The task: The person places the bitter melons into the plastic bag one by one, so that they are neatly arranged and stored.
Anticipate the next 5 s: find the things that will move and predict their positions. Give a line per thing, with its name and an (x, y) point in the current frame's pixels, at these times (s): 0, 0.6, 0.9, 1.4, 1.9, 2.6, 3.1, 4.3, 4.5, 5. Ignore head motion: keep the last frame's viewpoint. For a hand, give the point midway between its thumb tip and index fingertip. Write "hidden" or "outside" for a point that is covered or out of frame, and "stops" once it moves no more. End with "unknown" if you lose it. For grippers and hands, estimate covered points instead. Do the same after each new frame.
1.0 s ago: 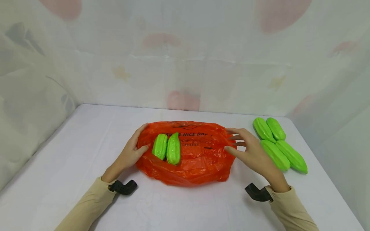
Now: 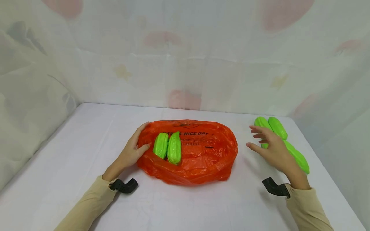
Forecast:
green bitter melon: (276, 155) (276, 155) (276, 155) (276, 155) (276, 154) (274, 155) (272, 156) (264, 154) (262, 152) (259, 149)
right hand: (245, 137) (256, 138) (259, 140) (263, 143) (264, 146) (263, 149) (262, 150) (254, 149) (253, 147) (250, 143)

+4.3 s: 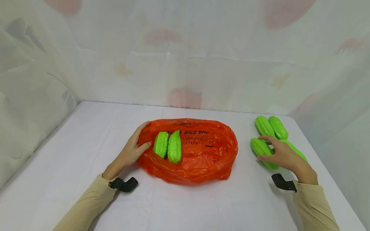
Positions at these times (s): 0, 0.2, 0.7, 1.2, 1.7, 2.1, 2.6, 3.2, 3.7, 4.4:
green bitter melon: (264, 153) (262, 151) (259, 149) (258, 147) (257, 145) (255, 142) (246, 138) (232, 136) (223, 137) (208, 140)
right hand: (254, 148) (253, 146) (251, 143) (250, 141) (249, 138) (248, 135) (238, 131) (224, 130) (215, 130) (197, 134)

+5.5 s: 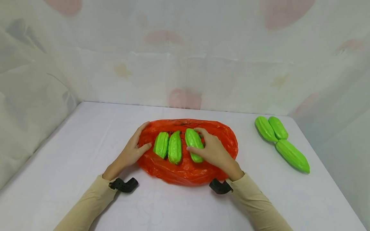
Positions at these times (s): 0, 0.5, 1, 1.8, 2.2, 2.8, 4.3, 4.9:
green bitter melon: (195, 145) (191, 149) stops
right hand: (186, 139) (182, 143) (183, 143) (182, 145) (185, 144) (193, 139) (228, 122) (241, 121)

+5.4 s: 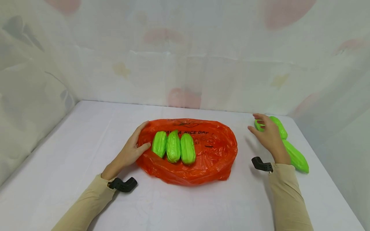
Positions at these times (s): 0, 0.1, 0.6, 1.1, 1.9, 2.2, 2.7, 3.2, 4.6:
green bitter melon: (265, 128) (265, 128) (265, 128) (265, 128) (262, 129) (260, 130) (259, 133) (258, 135) (255, 130)
right hand: (249, 122) (250, 122) (256, 124) (258, 126) (260, 127) (258, 128) (256, 130) (255, 131) (250, 127)

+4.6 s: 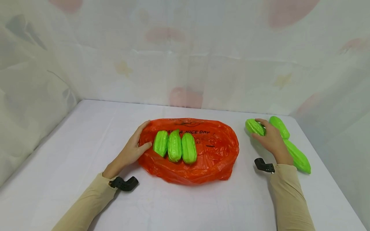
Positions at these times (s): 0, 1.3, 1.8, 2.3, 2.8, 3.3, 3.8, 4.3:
green bitter melon: (257, 130) (251, 124) (249, 122) (243, 123) (235, 125) (223, 127) (213, 131) (208, 135)
right hand: (251, 127) (246, 119) (243, 116) (237, 116) (229, 117) (218, 121) (206, 127) (201, 131)

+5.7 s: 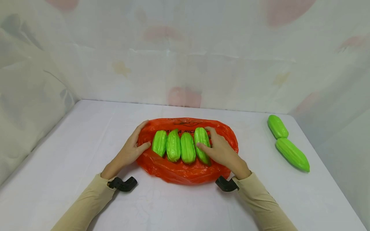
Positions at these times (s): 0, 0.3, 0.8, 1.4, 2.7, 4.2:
right hand: (197, 137) (196, 139) (197, 140) (197, 141) (209, 132) (243, 137)

